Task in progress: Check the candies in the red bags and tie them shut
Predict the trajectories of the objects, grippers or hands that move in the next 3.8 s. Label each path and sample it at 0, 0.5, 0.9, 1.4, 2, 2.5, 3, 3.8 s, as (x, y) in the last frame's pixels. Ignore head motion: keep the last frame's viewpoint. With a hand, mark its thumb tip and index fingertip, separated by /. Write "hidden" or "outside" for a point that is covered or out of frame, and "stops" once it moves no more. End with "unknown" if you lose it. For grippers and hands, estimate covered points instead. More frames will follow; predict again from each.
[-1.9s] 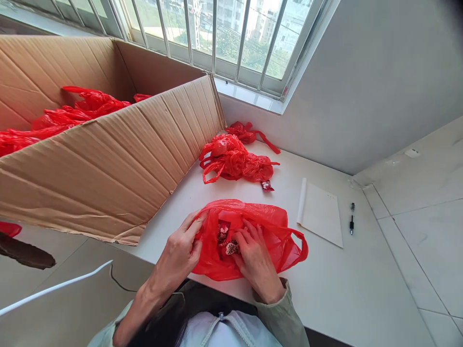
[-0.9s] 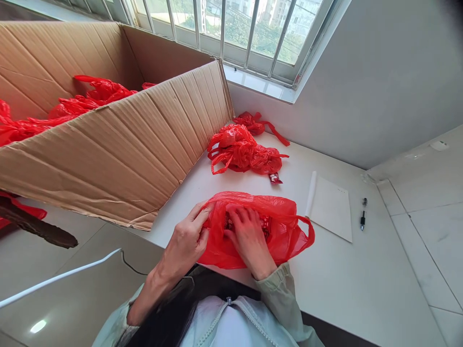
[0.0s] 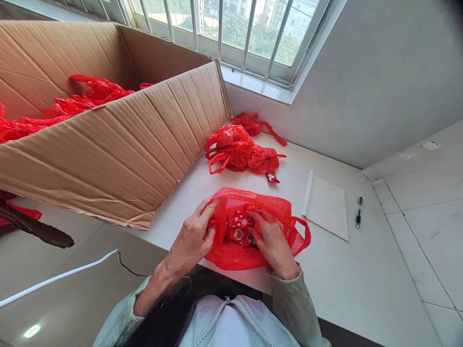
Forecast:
red plastic bag of candies: (245, 228) (246, 229) (246, 232) (243, 230) (240, 218) (226, 231) (237, 208) (239, 229)
left hand: (206, 224)/(224, 200) (204, 228)/(234, 206) (198, 232)/(230, 228) (166, 233)/(186, 233) (186, 188)/(189, 164) (172, 234)/(123, 187) (198, 198)/(189, 173) (197, 206)/(199, 195)
right hand: (259, 227)/(247, 212) (256, 215)/(246, 210) (298, 233)/(297, 219) (312, 223)/(311, 223) (344, 218)/(345, 211) (317, 231)/(302, 220) (347, 193)/(345, 194) (286, 236)/(289, 214)

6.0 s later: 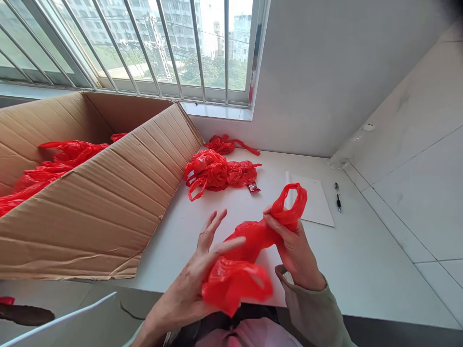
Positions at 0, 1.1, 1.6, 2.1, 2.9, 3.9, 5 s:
red plastic bag of candies: (246, 253) (243, 237) (217, 248) (237, 250) (236, 260) (230, 253) (238, 245)
right hand: (267, 215)/(265, 213) (233, 235)/(236, 234) (220, 248)/(221, 254) (266, 222)/(259, 225) (238, 244)/(227, 222) (256, 228)/(247, 236) (267, 215)/(273, 231)

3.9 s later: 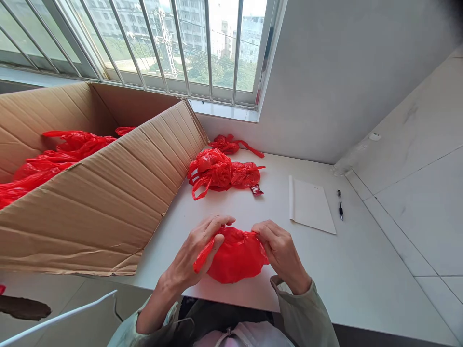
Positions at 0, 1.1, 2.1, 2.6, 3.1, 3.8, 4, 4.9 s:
red plastic bag of candies: (235, 255) (242, 248) (240, 249) (238, 252) (238, 249) (240, 257) (239, 257) (232, 257)
left hand: (222, 232)/(232, 227) (202, 246)/(189, 264) (201, 244)/(186, 264) (210, 236)/(209, 271) (222, 228)/(218, 245) (240, 238)/(235, 247) (237, 239)/(230, 250) (230, 251)/(230, 265)
right hand: (261, 232)/(252, 239) (272, 219)/(277, 236) (271, 218)/(276, 235) (266, 217)/(270, 232) (266, 217)/(267, 230) (238, 233)/(227, 234) (238, 229)/(242, 238) (236, 239)/(229, 241)

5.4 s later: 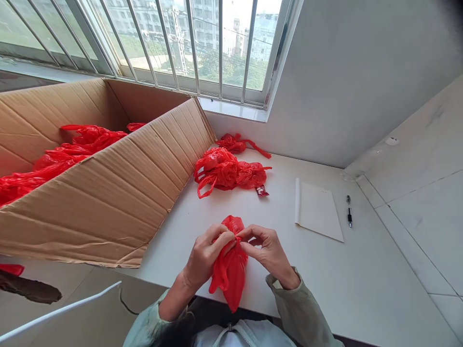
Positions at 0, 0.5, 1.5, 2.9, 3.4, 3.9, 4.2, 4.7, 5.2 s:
red plastic bag of candies: (231, 264) (232, 257) (220, 201) (130, 134) hidden hidden hidden hidden hidden
red plastic bag of candies: (251, 175) (251, 175) (251, 175) (251, 175) (251, 175) (243, 177) (252, 181) (245, 234) (238, 241)
left hand: (231, 241)/(236, 244) (219, 245)/(218, 252) unknown
right hand: (241, 245)/(234, 242) (254, 242)/(250, 254) (230, 206)/(226, 207) (110, 122)/(115, 119) (219, 157)/(211, 154) (243, 171)/(246, 166) (263, 174)/(252, 170) (264, 232)/(259, 223) (250, 230)/(242, 229)

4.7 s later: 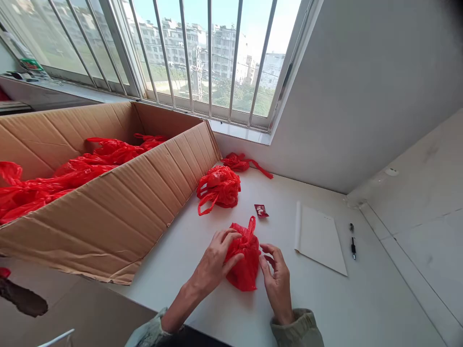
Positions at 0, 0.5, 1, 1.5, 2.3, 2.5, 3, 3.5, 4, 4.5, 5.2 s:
red plastic bag of candies: (243, 256) (235, 264) (233, 266) (233, 264) (238, 278) (239, 266) (233, 255) (221, 259) (217, 264) (213, 247) (219, 259)
left hand: (239, 252)/(244, 241) (238, 256)/(239, 255) (212, 234)/(210, 238) (238, 270)/(232, 264) (240, 281)/(242, 273) (218, 250)/(215, 254) (225, 249)/(229, 234) (206, 259)/(205, 250) (179, 245)/(179, 246) (207, 258)/(223, 255) (190, 270)/(200, 277)
right hand: (262, 257)/(258, 247) (248, 254)/(240, 251) (246, 268)/(236, 255) (248, 263)/(244, 250) (250, 269)/(243, 265) (277, 252)/(272, 255) (248, 242)/(248, 226) (250, 241)/(248, 224) (269, 244)/(273, 245) (247, 261)/(233, 248) (225, 253)/(225, 265)

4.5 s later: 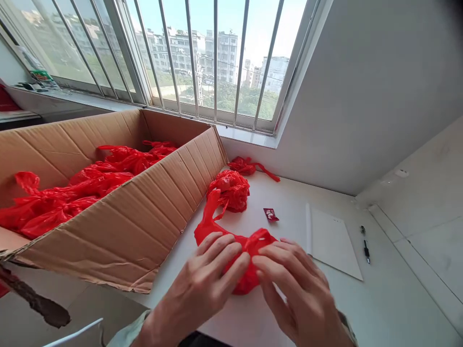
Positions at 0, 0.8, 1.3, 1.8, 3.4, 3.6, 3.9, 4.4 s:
red plastic bag of candies: (235, 253) (238, 265) (246, 275) (246, 294) (254, 281) (251, 276) stops
left hand: (231, 264)/(247, 261) (213, 277)/(223, 284) (206, 276)/(211, 269) (206, 293)/(224, 274) (217, 292)/(230, 295) (223, 283)/(214, 302) (236, 274)/(242, 263) (224, 283)/(237, 261)
right hand: (272, 267)/(259, 254) (243, 259)/(243, 270) (288, 289)/(269, 259) (281, 338)/(278, 346) (280, 307)/(279, 302) (275, 290)/(287, 307) (274, 286)/(261, 262) (277, 290)/(267, 277)

